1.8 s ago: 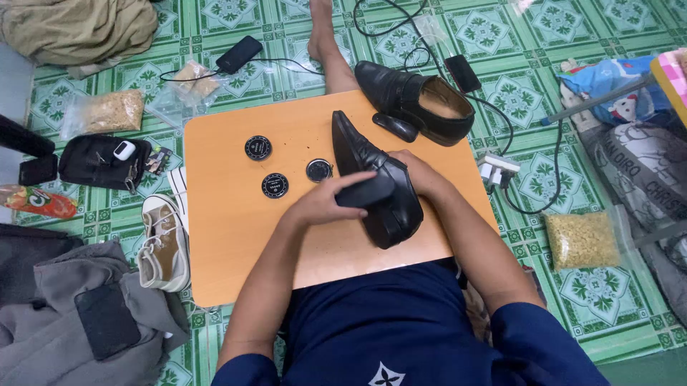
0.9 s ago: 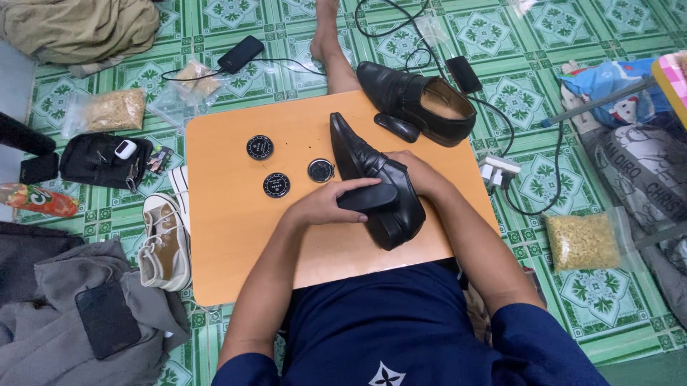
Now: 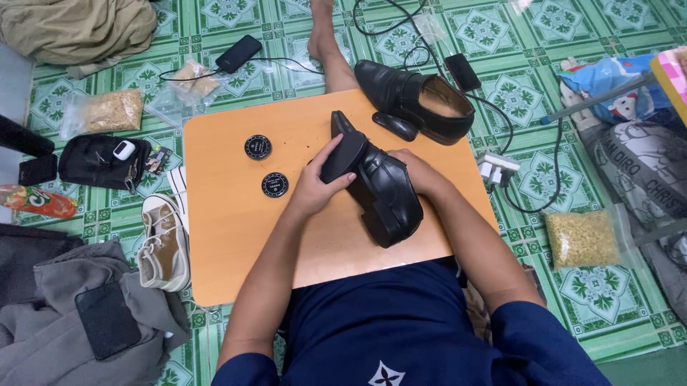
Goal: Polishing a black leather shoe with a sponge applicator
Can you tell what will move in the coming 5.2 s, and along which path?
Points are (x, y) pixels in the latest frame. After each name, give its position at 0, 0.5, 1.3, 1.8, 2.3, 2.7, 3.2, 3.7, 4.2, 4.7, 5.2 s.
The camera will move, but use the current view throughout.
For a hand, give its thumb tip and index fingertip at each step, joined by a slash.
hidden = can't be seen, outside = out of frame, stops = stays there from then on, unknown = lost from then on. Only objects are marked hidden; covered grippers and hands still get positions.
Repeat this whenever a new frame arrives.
black oval sponge applicator: (343, 157) (367, 195) (368, 208) (371, 203) (356, 171) (344, 157) (341, 154) (332, 147) (330, 149) (331, 149) (335, 151)
left hand: (356, 180)/(343, 137) (365, 223)/(378, 184) (358, 234)/(378, 199) (363, 228)/(381, 191) (364, 199)/(361, 154) (352, 177)/(341, 138) (356, 175)/(338, 134) (345, 160)/(320, 124) (346, 163)/(318, 126) (346, 164)/(316, 136) (351, 171)/(322, 139)
right hand: (381, 175)/(380, 171) (377, 175)/(377, 171) (380, 177)/(379, 171) (380, 180)/(375, 170) (380, 179)/(375, 168) (376, 179)/(373, 169) (377, 180)/(375, 170) (378, 180)/(376, 172) (383, 177)/(376, 159) (380, 177)/(375, 161) (379, 160)/(370, 160)

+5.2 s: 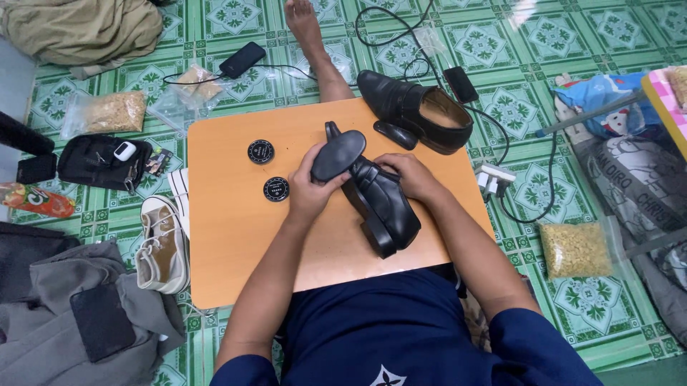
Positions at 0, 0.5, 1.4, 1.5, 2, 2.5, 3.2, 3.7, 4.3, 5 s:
black oval sponge applicator: (338, 155) (356, 169) (373, 161) (376, 157) (375, 149) (376, 155) (379, 143) stops
left hand: (353, 175)/(326, 143) (365, 190)/(348, 153) (364, 191)/(349, 150) (364, 191)/(348, 149) (363, 189)/(337, 145) (363, 189)/(337, 149) (358, 192)/(347, 152) (359, 192)/(351, 154) (360, 191)/(352, 154) (357, 184)/(349, 172)
right hand: (381, 165)/(372, 165) (394, 158)/(389, 130) (397, 165)/(380, 144) (400, 161)/(383, 144) (381, 164)/(387, 137) (387, 166)/(387, 143) (388, 158)/(392, 146) (388, 158)/(392, 135) stops

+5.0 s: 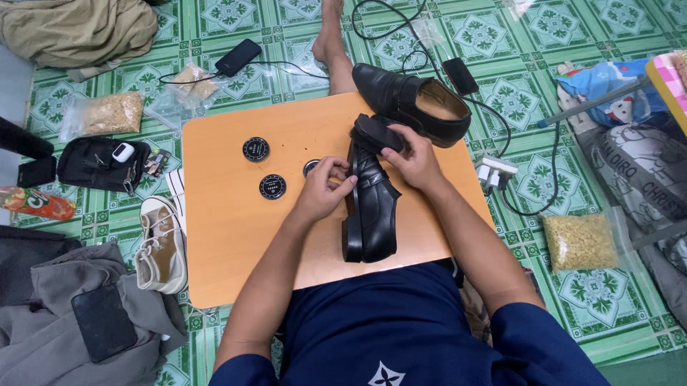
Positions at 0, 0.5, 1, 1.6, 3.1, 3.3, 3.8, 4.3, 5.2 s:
black oval sponge applicator: (377, 134) (376, 134) (377, 134) (378, 133) (386, 144) (383, 128) (386, 122) (384, 128) (384, 128)
open round shoe polish tin: (312, 167) (317, 169) (324, 161) (345, 164) (348, 172) stops
left hand: (355, 180)/(347, 168) (327, 171)/(318, 150) (331, 166)/(324, 144) (353, 173)/(346, 150) (355, 183)/(350, 161) stops
right hand: (382, 153)/(387, 131) (382, 153)/(388, 131) (383, 153)/(388, 132) (384, 151)/(390, 132) (395, 159)/(392, 138) (388, 147)/(396, 123) (387, 140)/(396, 127) (389, 148)/(392, 130) (388, 149)/(394, 132)

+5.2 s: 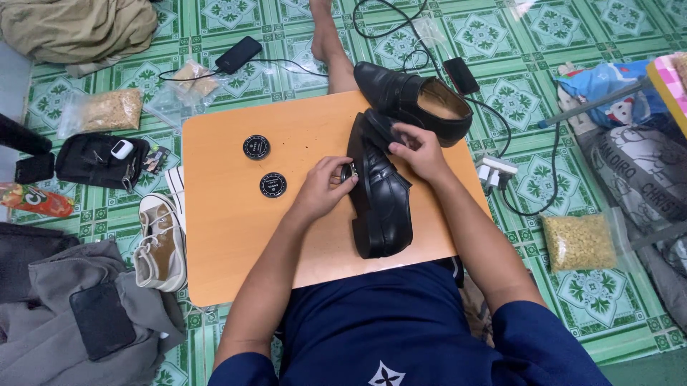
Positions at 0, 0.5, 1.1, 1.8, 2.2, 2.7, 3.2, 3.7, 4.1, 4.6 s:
open round shoe polish tin: (348, 170) (347, 170) (345, 173) (340, 160) stops
left hand: (354, 183)/(351, 162) (352, 181)/(350, 160) (355, 184)/(351, 162) (347, 167)/(341, 159) (349, 166)/(336, 156) (349, 167)/(332, 142) (350, 169)/(342, 152) (350, 169)/(334, 142) (351, 168)/(334, 145) (352, 168)/(336, 156)

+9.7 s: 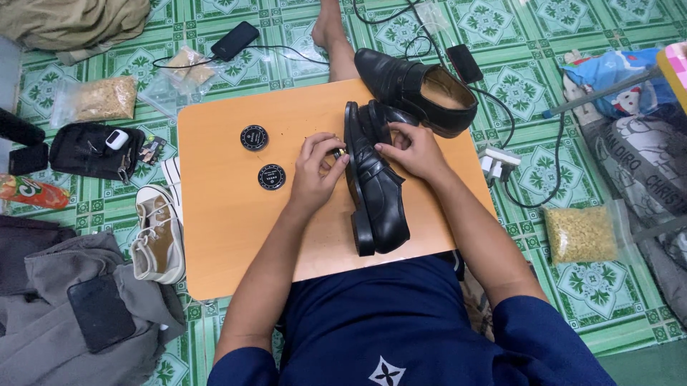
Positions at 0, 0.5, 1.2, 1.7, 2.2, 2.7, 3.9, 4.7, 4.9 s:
left hand: (346, 156)/(344, 145) (329, 146)/(329, 136) (323, 145)/(327, 135) stops
right hand: (380, 150)/(389, 131) (382, 145)/(390, 125) (378, 158)/(381, 125) (376, 151)/(383, 114) (374, 159)/(376, 126) (376, 158)/(382, 120) stops

